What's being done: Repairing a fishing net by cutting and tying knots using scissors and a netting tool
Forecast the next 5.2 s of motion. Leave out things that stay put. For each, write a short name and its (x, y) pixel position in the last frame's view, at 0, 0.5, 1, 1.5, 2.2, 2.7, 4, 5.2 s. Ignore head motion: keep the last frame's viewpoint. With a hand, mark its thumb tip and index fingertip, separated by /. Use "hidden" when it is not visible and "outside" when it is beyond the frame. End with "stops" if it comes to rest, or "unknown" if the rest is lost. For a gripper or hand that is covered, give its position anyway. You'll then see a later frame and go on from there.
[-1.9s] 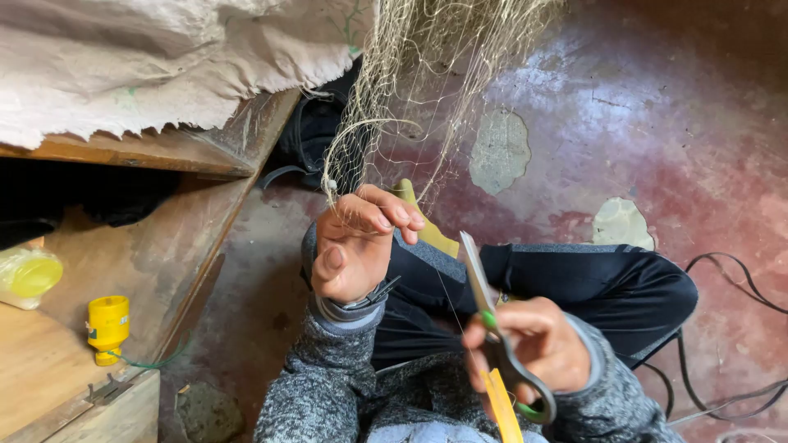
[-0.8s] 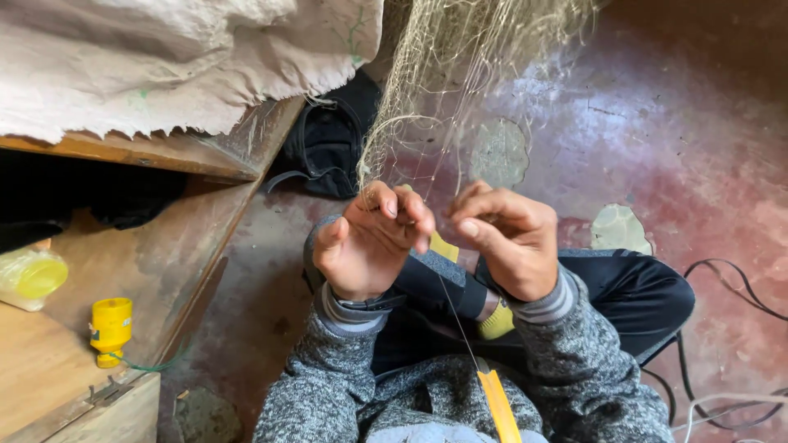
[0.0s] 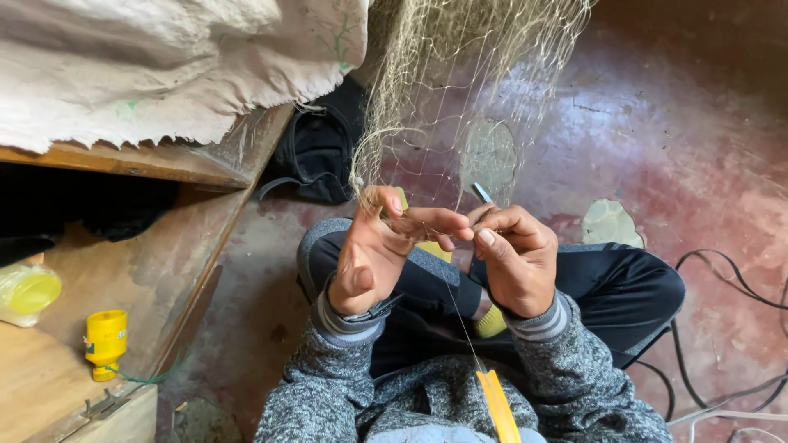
yellow netting needle: (497, 405) (497, 405) (497, 405) (503, 240) (518, 192) (532, 186) (533, 177) (533, 179)
pale fishing net: (449, 80) (460, 79) (450, 77) (460, 63) (478, 48) (489, 52) (471, 50) (470, 50)
left hand: (361, 285)/(395, 215) (367, 284)/(396, 234) (355, 260)/(392, 233) (363, 216)/(397, 222) (381, 182)/(400, 188) (426, 182)/(443, 149) (384, 167)/(408, 173) (387, 172)/(411, 178)
right hand: (482, 236)/(478, 237) (494, 231)/(488, 227) (590, 254)/(628, 233) (526, 234)/(507, 234) (540, 189)/(522, 194) (552, 190)/(534, 196) (549, 171)/(537, 178) (549, 175)/(535, 178)

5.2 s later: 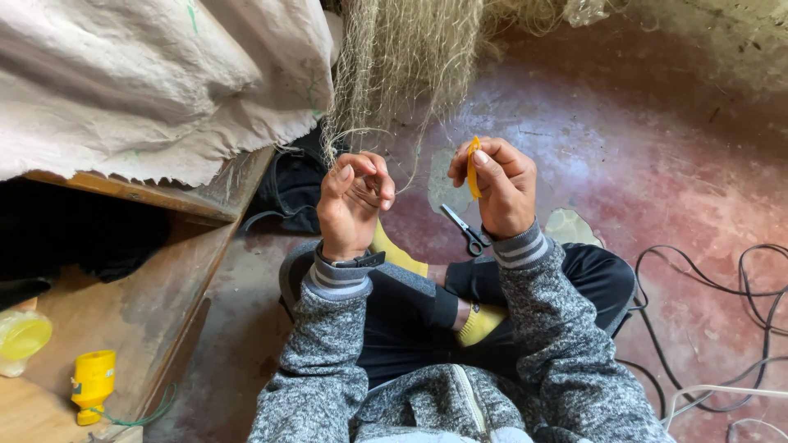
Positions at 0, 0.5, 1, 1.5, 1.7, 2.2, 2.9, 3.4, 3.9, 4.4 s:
black-handled scissors: (465, 230) (465, 230) (465, 230) (465, 230) (454, 216) (454, 212) (423, 229) (387, 219) (390, 223) (406, 230)
yellow netting needle: (473, 170) (491, 204) (502, 295) (514, 395) stops
pale fishing net: (400, 68) (400, 67) (385, 68) (370, 74) (382, 74) (375, 79) (381, 83) (374, 83) stops
left hand: (349, 168)/(370, 172) (349, 168)/(370, 172) (313, 190)/(359, 187) (300, 197)/(351, 186) (302, 194)/(356, 185) (295, 201)/(354, 188) (292, 213)/(358, 196) (284, 210)/(352, 198) stops
right hand: (477, 157)/(468, 163) (496, 195)/(487, 183) (481, 377)/(483, 349) (460, 206)/(461, 187) (466, 243)/(469, 220) (468, 229)/(475, 220) (431, 262)/(442, 227) (408, 252)/(413, 226) (407, 263)/(409, 233) (415, 265)/(424, 236)

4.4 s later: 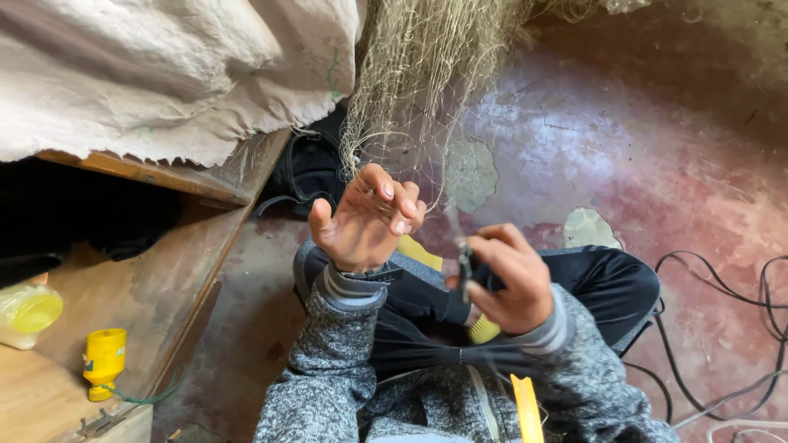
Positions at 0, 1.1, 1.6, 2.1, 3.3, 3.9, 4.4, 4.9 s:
black-handled scissors: (463, 256) (488, 219) (496, 221) (494, 219) (509, 211) (490, 224) (487, 238) (487, 238)
pale fishing net: (421, 71) (412, 79) (406, 78) (404, 76) (419, 66) (426, 66) (434, 60) (433, 59)
left hand: (316, 206)/(385, 196) (332, 233)/(395, 202) (352, 239)/(404, 200) (352, 239)/(404, 200) (298, 195)/(371, 181) (294, 178)/(365, 166) (305, 168)/(372, 167) (365, 148)/(370, 161)
right hand: (448, 276)/(459, 245) (514, 239)/(513, 206) (519, 247)/(522, 208) (518, 245)/(522, 209) (514, 241)/(517, 214) (482, 237)/(488, 206) (477, 169)/(480, 166) (468, 138)/(463, 130)

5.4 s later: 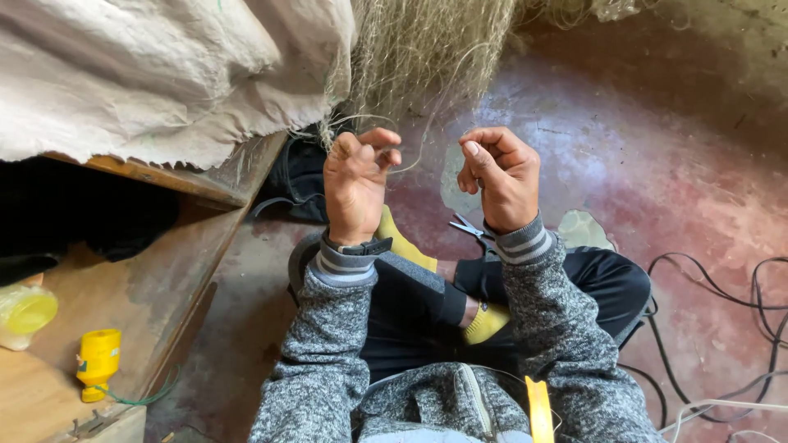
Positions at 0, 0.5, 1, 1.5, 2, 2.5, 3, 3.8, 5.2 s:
pale fishing net: (421, 64) (425, 66) (423, 68) (425, 66) (430, 66) (430, 72) (440, 72) stops
left hand: (367, 149)/(360, 166) (340, 168)/(375, 177) (408, 158)/(379, 179) (445, 157)/(401, 178) (423, 157)/(388, 176) (398, 171)/(393, 188) (404, 177)/(398, 197) (404, 180)/(402, 195) (387, 194)/(406, 211)
right hand: (470, 147)/(464, 142) (470, 151)/(465, 144) (455, 161)/(455, 150) (441, 163)/(439, 155) (457, 157)/(454, 152) (475, 155)/(472, 150) (492, 154)/(490, 148) (497, 157)/(496, 150) (504, 163)/(502, 151)

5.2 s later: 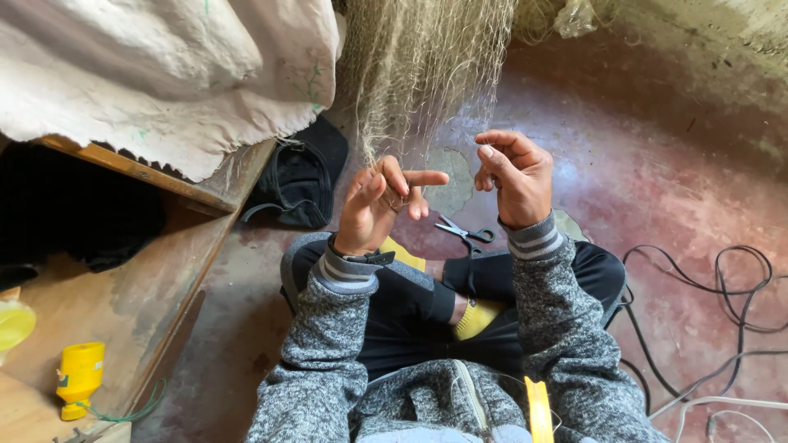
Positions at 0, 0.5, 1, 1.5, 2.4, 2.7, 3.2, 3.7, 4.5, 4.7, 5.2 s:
left hand: (379, 176)/(397, 194) (380, 179)/(393, 190) (383, 183)/(396, 201) (377, 194)/(409, 205) (337, 175)/(385, 199) (352, 168)/(389, 189) (362, 168)/(390, 182) (356, 166)/(387, 178) (342, 160)/(378, 167) (337, 158)/(379, 163) (342, 162)/(385, 161)
right hand: (483, 151)/(481, 140) (486, 152)/(484, 141) (488, 152)/(486, 140) (490, 155)/(489, 143) (496, 156)/(493, 144) (496, 160)/(492, 145) (509, 161)/(507, 137) (513, 155)/(510, 133) (507, 160)/(508, 152) (471, 220)/(476, 202) (454, 176)/(432, 144)

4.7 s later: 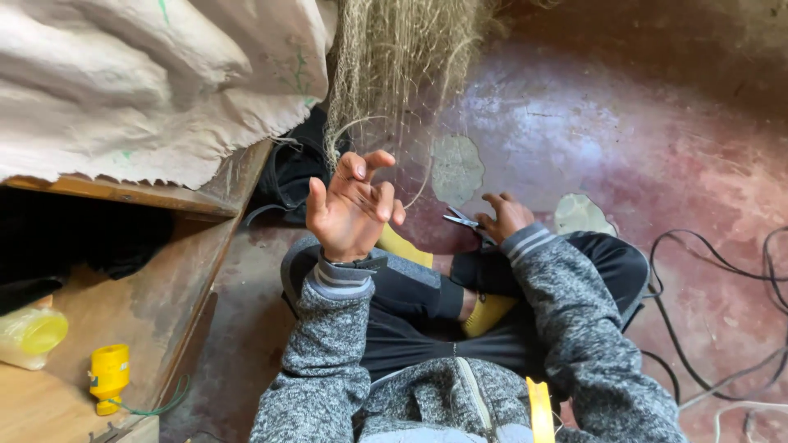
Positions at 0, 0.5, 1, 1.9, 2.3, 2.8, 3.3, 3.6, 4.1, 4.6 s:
yellow netting needle: (540, 410) (540, 410) (540, 410) (540, 410) (540, 410) (540, 425) (435, 144) (434, 133) (436, 123) (450, 115)
pale fishing net: (400, 64) (399, 65) (398, 73) (406, 76) (403, 74) (399, 74) (385, 76) (383, 78) (400, 69) (416, 74)
left hand: (312, 178)/(358, 179) (318, 183)/(366, 176) (312, 186)/(361, 179) (317, 182)/(363, 177) (318, 184)/(362, 178) (320, 184)/(365, 180) (312, 196)/(358, 188) (346, 169)/(357, 161) (385, 138)/(394, 131) (390, 140)/(405, 130)
right hand: (479, 215)/(485, 195) (445, 184)/(423, 147) (456, 191)/(453, 189) (459, 193)/(455, 190) (460, 188)/(458, 179) outside (423, 154)/(408, 157) (429, 149)/(417, 158) (443, 143)/(429, 144) (473, 146)/(457, 147)

